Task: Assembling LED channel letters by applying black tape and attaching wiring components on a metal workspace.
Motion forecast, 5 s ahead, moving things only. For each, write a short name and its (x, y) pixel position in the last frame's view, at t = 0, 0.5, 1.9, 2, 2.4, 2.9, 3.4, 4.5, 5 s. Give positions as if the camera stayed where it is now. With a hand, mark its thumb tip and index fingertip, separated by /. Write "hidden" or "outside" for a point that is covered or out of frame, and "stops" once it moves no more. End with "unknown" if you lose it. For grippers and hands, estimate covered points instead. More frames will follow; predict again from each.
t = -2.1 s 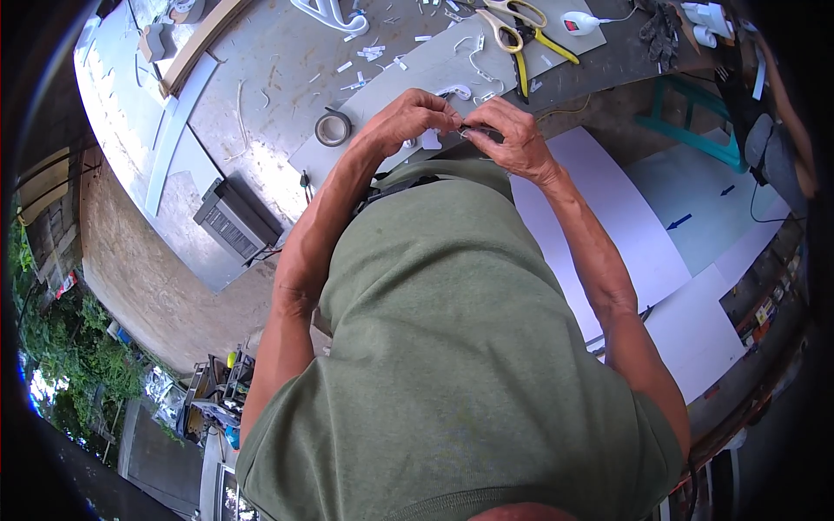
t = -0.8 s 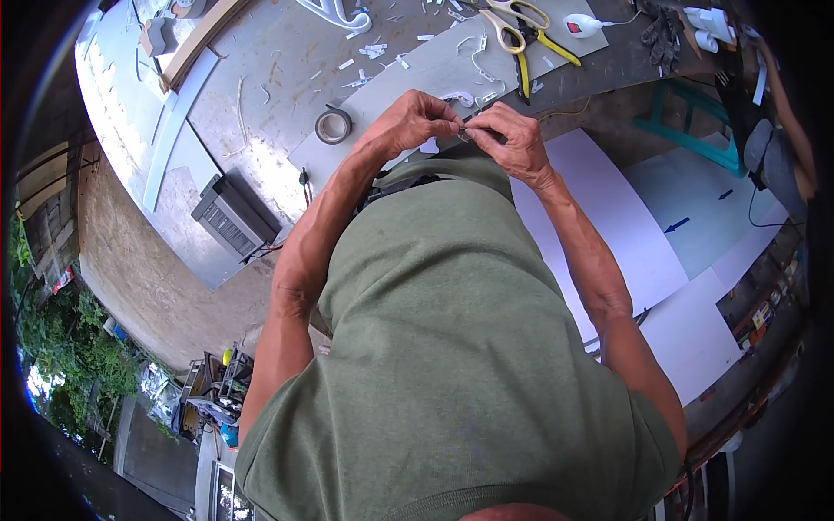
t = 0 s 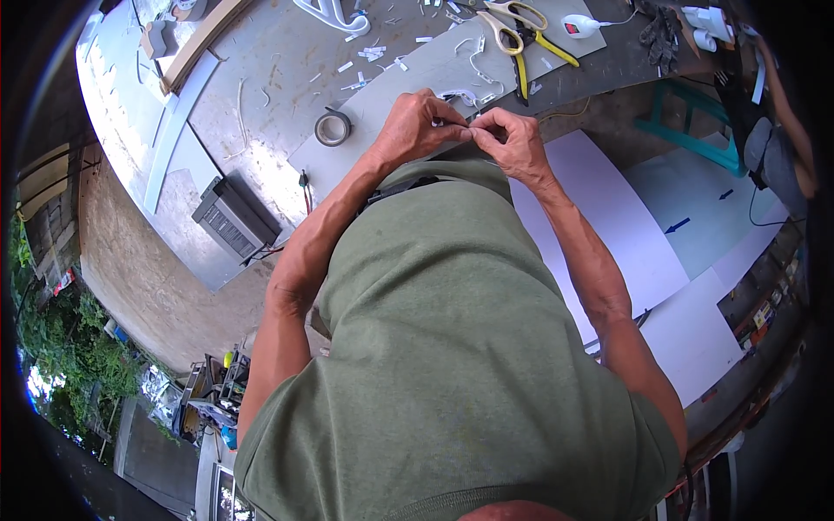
short white connecting wire: (482, 74) (482, 74) (482, 74) (482, 74) (482, 74) (491, 68) (474, 65) (465, 69) (472, 75)
left hand: (467, 137)/(465, 124) (460, 133)/(464, 125) (462, 130)/(468, 118) (460, 128)/(467, 119) (455, 118)/(459, 110) (453, 105)/(457, 107) (460, 105)/(463, 103) (466, 99)/(466, 103) (469, 115)/(470, 113)
right hand: (476, 131)/(477, 129) (476, 132)/(480, 127) (473, 127)/(475, 126) (472, 127)/(475, 125) (473, 119)/(473, 123) (508, 81)/(503, 73) (480, 110)/(476, 91) (479, 122)/(481, 112) (477, 115)/(477, 103)

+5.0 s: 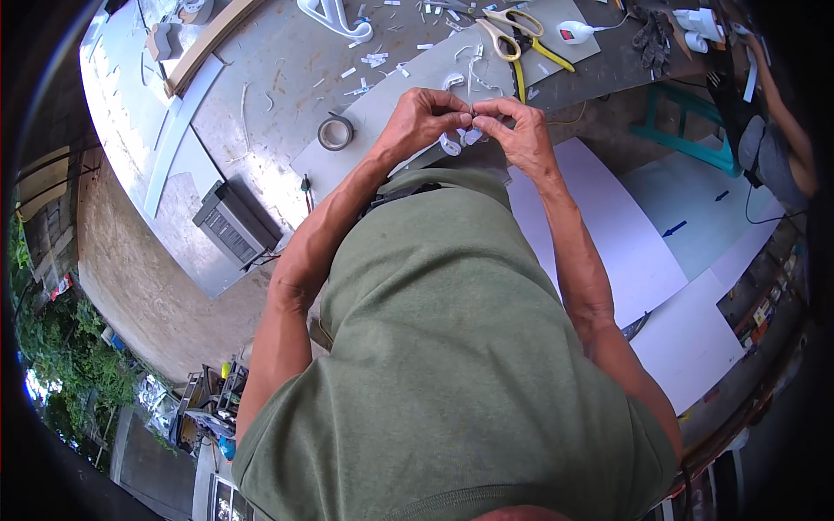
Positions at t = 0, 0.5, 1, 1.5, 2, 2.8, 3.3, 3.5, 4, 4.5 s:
short white connecting wire: (470, 81) (469, 81) (454, 79) (454, 78) (446, 81) (464, 82) (467, 84) (482, 79) (493, 84) (494, 100)
left hand: (468, 120)/(469, 118) (463, 121)/(466, 122) (455, 112)/(458, 114) (457, 113)/(459, 115) (463, 99)/(467, 110) (475, 111)/(467, 120) (479, 118)/(472, 124) (483, 122)/(481, 123) (481, 117)/(479, 113) (475, 127)/(472, 120)
right hand: (476, 120)/(476, 108) (480, 116)/(476, 112) (471, 139)/(474, 116) (471, 136)/(471, 123) (477, 131)/(480, 126) (485, 128)/(486, 121) (486, 130)/(488, 125) (490, 125)/(495, 119) (489, 121)/(495, 117) (487, 127)/(483, 135)

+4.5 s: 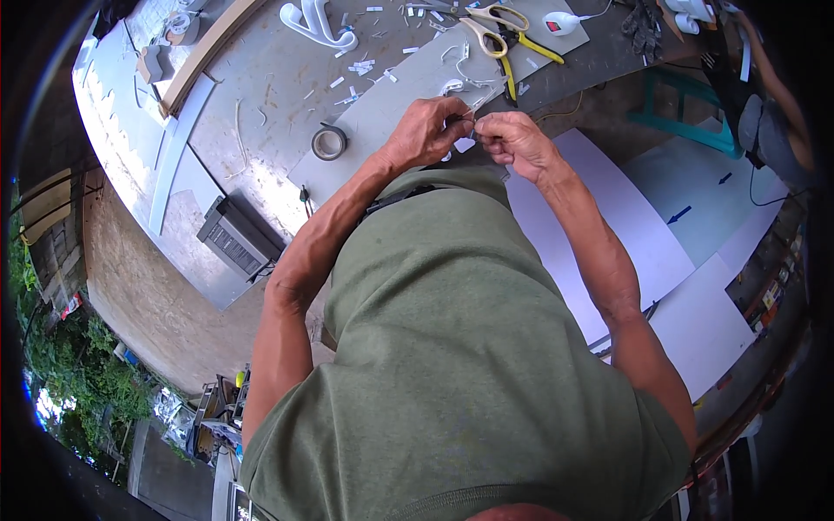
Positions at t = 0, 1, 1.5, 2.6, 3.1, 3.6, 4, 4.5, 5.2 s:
white LED channel letter with wire leads: (459, 134) (445, 139) (450, 140) (453, 140) (455, 143) (453, 141) (446, 131) stops
short white connecting wire: (485, 98) (475, 91) (476, 94) (474, 92) (473, 95) (477, 93) (470, 82) stops
right hand: (479, 126)/(476, 134) (480, 121)/(481, 116) (481, 125)/(484, 120) (485, 130)/(483, 112) (481, 137)/(479, 123) (475, 128)/(478, 122) (474, 118)/(474, 111) (473, 128)/(475, 121) (470, 132)/(473, 113)

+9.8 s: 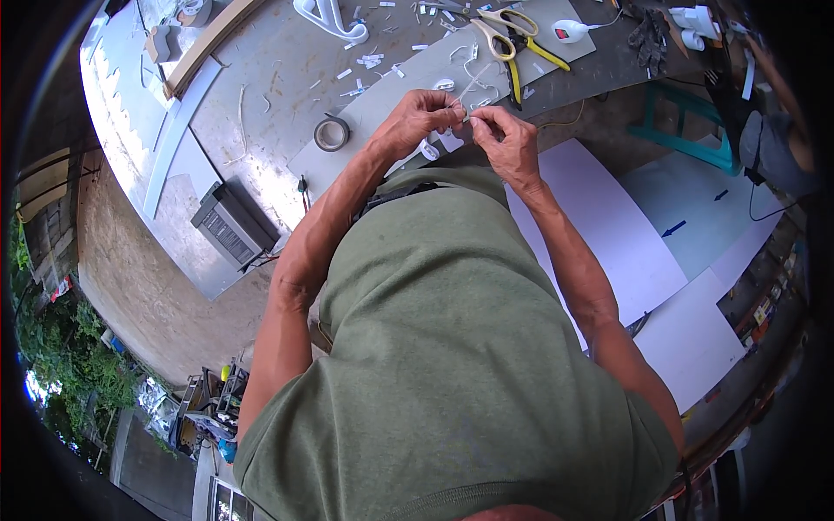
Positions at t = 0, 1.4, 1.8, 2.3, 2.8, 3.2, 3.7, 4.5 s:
short white connecting wire: (472, 81) (459, 76) (460, 76) (457, 75) (458, 76) (456, 73) (452, 72) (461, 80)
left hand: (462, 115)/(464, 120) (457, 111)/(459, 114) (458, 111)/(460, 115) (456, 107)/(460, 113) (458, 110)/(462, 114) (455, 109)/(459, 112) (450, 106)/(454, 99) (449, 106)/(452, 103)
right hand: (476, 122)/(476, 117) (468, 115)/(468, 108) (469, 119)/(468, 105) (467, 122)/(466, 104) (468, 122)/(464, 103) (464, 122)/(458, 104) (478, 99)/(467, 95) (467, 105)/(459, 111)

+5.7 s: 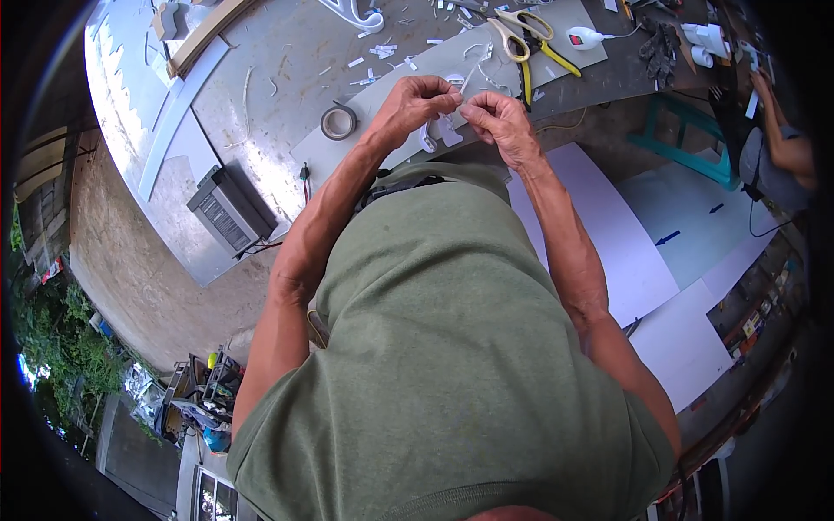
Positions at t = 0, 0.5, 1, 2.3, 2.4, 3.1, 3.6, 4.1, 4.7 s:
black electrical tape roll: (339, 122) (339, 122) (339, 122) (390, 129) (389, 127) (390, 136) (391, 152) (403, 155) (409, 155)
short white connecting wire: (470, 74) (464, 67) (466, 67) (439, 59) stops
left hand: (458, 100)/(456, 103) (454, 89)/(453, 90) (456, 90)/(455, 93) (403, 154)/(366, 90) (401, 153)/(376, 102) (399, 156)/(388, 146) (405, 158)/(381, 163) (423, 182)/(415, 113) (423, 185)/(448, 108)
right hand: (465, 110)/(462, 113) (469, 98)/(461, 105) (465, 101)/(460, 107) (406, 111)/(400, 103) (406, 110)/(401, 105) (419, 121)/(425, 116) (445, 110)/(451, 110) (453, 93)/(455, 94) (460, 57)/(461, 78)

